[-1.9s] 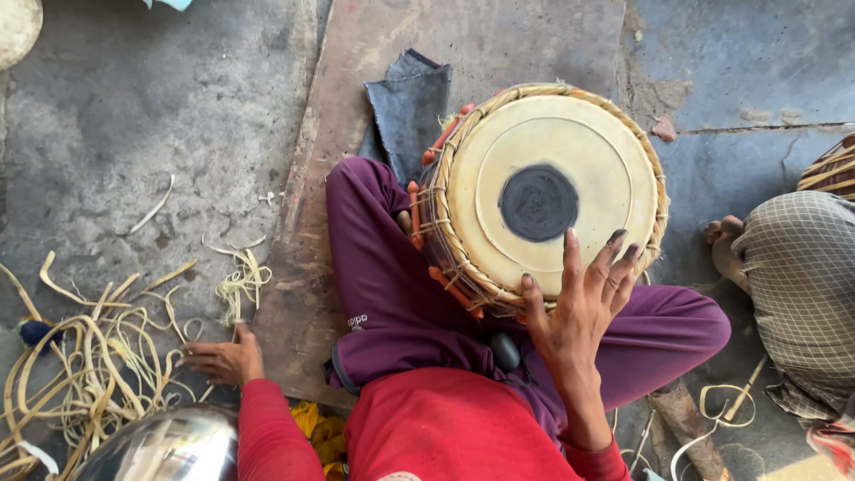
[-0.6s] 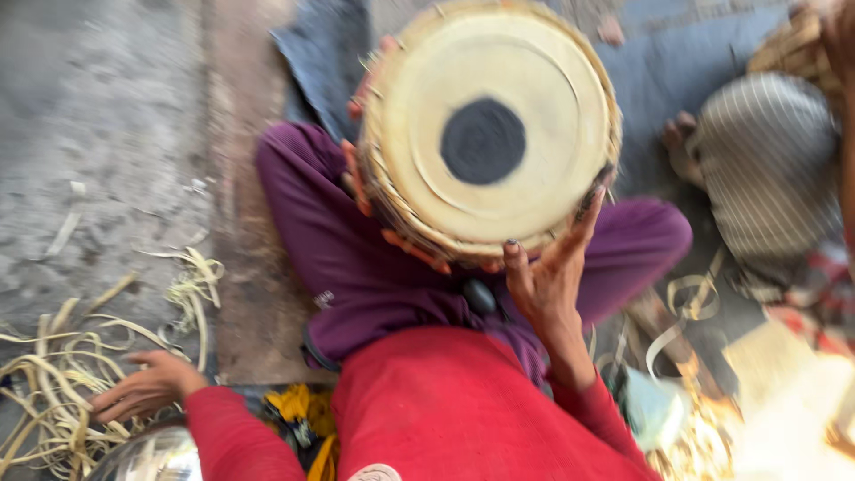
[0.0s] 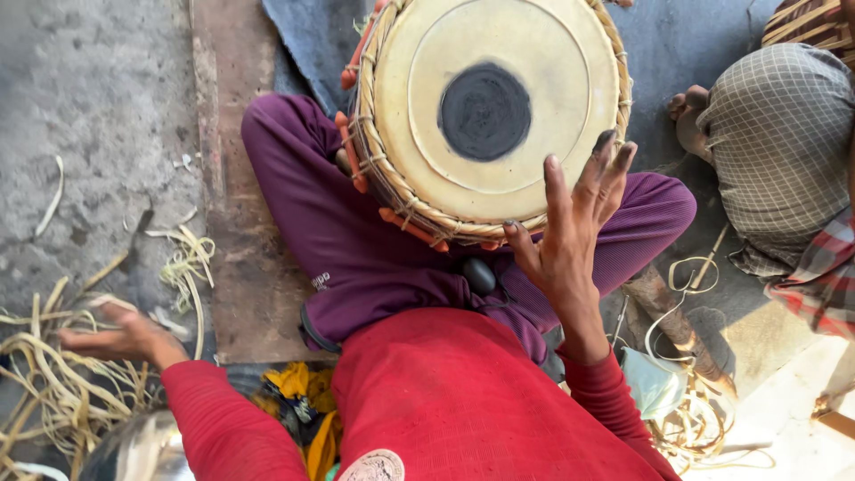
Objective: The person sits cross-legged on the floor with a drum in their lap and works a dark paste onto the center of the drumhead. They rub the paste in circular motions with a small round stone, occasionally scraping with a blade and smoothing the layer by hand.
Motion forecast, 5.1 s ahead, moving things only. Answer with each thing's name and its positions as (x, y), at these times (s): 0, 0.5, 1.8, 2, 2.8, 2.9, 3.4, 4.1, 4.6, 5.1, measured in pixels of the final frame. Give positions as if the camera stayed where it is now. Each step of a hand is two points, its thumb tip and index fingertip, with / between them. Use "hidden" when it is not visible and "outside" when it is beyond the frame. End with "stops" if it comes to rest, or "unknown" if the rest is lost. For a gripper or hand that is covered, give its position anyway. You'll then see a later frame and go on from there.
flexible metal scraping blade: (139, 234) (135, 248) (162, 258) (205, 255) (524, 235) (530, 234) (543, 255) (547, 237) (550, 223) (562, 225)
left hand: (64, 274)/outside (160, 284)/(129, 286) (173, 256)/(140, 269) (132, 247)/(110, 256) (496, 257)/(477, 215) (501, 263)/(482, 220) (508, 281)/(500, 238) (510, 259)/(502, 223) (522, 243)/(497, 209) (552, 215)/(555, 185)
right hand: (502, 214)/(543, 159) (544, 218)/(603, 188) (554, 219)/(607, 187) (565, 213)/(630, 179) (565, 243)/(568, 167) (574, 250)/(589, 182) (578, 275)/(686, 261) (600, 265)/(645, 167) (627, 229)/(646, 204) (606, 232)/(609, 228)

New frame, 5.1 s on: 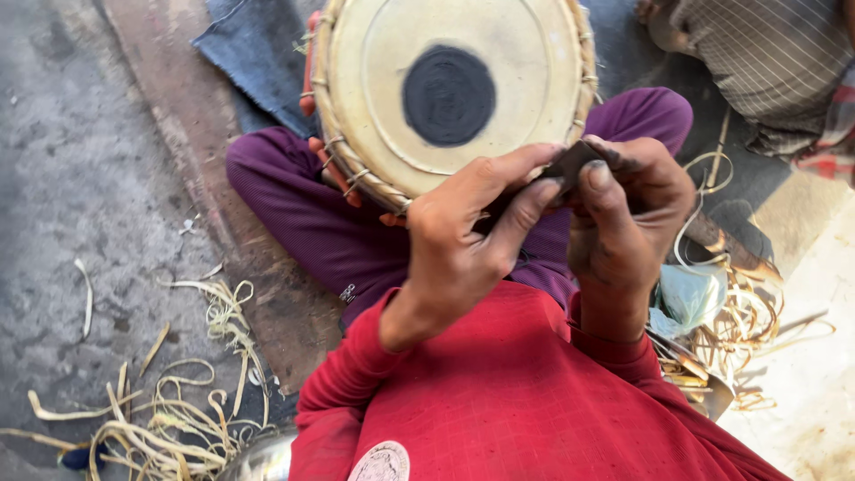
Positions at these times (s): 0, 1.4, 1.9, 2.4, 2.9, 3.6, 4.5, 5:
flexible metal scraping blade: (550, 176) (489, 168) (457, 135) (444, 52) (446, 67) (416, 53) (426, 58) (442, 141)
left hand: (536, 178)/(530, 149) (352, 174)/(355, 153) (337, 122)/(363, 122) (373, 96)/(379, 73) (368, 139)/(382, 111) (361, 145)/(367, 104) (347, 140)/(365, 86) (375, 217)/(387, 179)
right hand: (594, 173)/(596, 168) (602, 122)/(605, 105) (530, 130)/(527, 95) (530, 69)/(524, 38) (526, 103)/(507, 72) (504, 76)/(479, 63) (512, 79)/(506, 76) (515, 123)/(498, 117)

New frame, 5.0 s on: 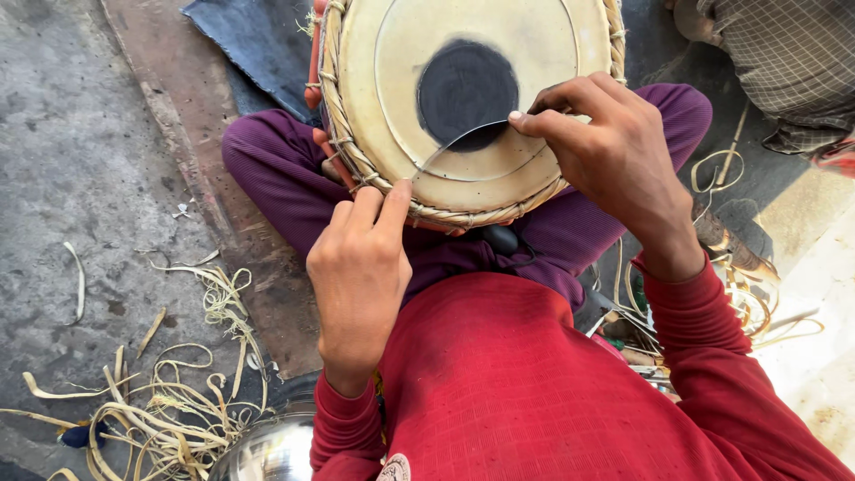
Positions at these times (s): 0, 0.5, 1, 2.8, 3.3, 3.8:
flexible metal scraping blade: (461, 136) (484, 89) (532, 90) hidden hidden hidden
left hand: (388, 216)/(401, 176) (449, 209)/(445, 182) (503, 201)/(501, 165) outside unknown
right hand: (539, 118)/(522, 111) (578, 132)/(568, 86) (531, 149)/(498, 142) (277, 180)/(272, 179) (230, 6)/outside (236, 60)/(250, 59)

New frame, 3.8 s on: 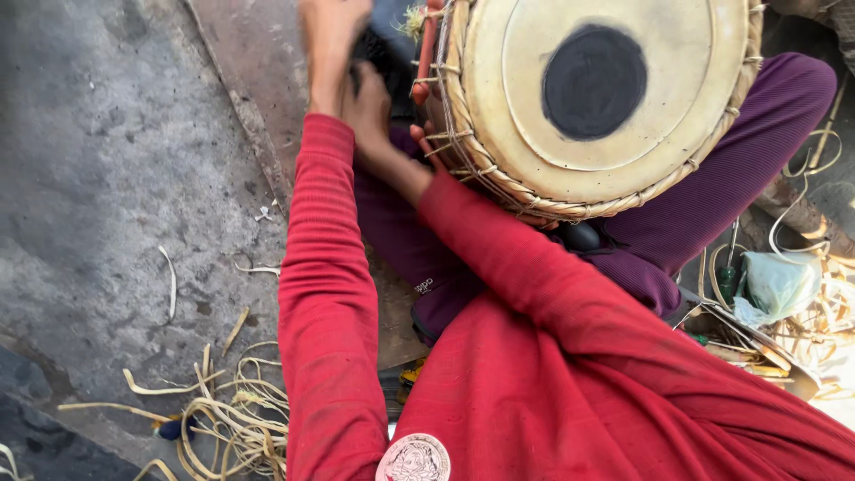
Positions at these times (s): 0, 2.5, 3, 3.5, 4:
flexible metal scraping blade: hidden hidden outside outside (289, 43)
right hand: (332, 63)/(342, 61) (608, 128)/(602, 68) (576, 148)/(573, 85) (545, 155)/(548, 89) (560, 146)/(573, 77)

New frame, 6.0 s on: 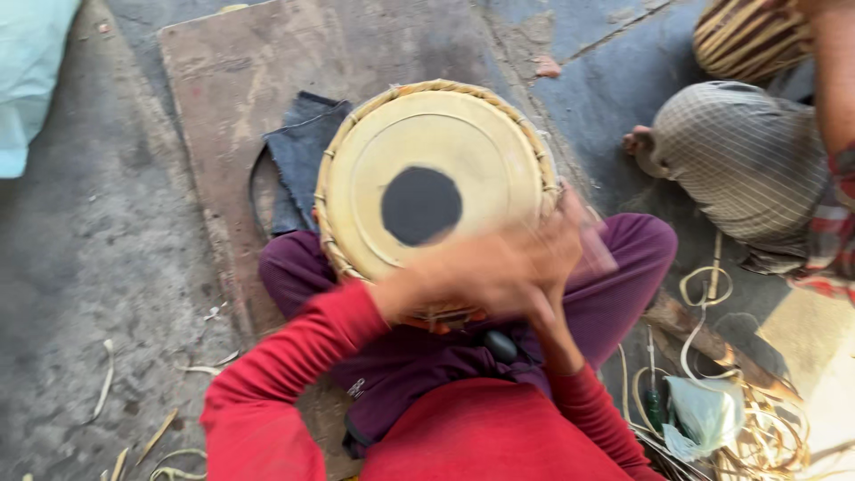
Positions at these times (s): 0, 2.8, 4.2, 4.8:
laced tabla drum: (436, 200) (417, 198) (461, 202) (459, 213)
left hand: (517, 263)/(537, 197) (450, 176)/(436, 111) (552, 292)/(545, 214) (527, 310)/(489, 232)
right hand: (552, 224)/(565, 188) (538, 193)/(545, 167) (584, 241)/(580, 220) (493, 352)/(500, 324)

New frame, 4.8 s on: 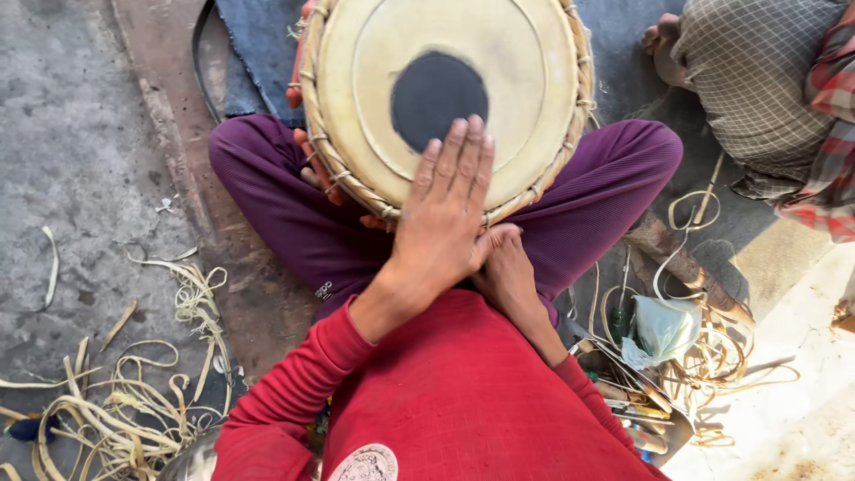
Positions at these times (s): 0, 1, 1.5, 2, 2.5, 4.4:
laced tabla drum: (445, 94) (447, 97) (447, 93) (476, 95) (497, 67) (504, 66)
small round black stone: hidden (640, 171) (493, 115) (492, 101) (540, 71) hidden
left hand: (509, 218)/(477, 125) (515, 298)/(569, 242) (394, 128)/(330, 63) (432, 121)/(387, 57) (468, 105)/(448, 42) (444, 122)/(458, 78)
right hand: (467, 263)/(478, 236) (678, 178)/(650, 137) (475, 102)/(487, 74) (505, 68)/(488, 75) (553, 50)/(551, 17) (565, 5)/outside

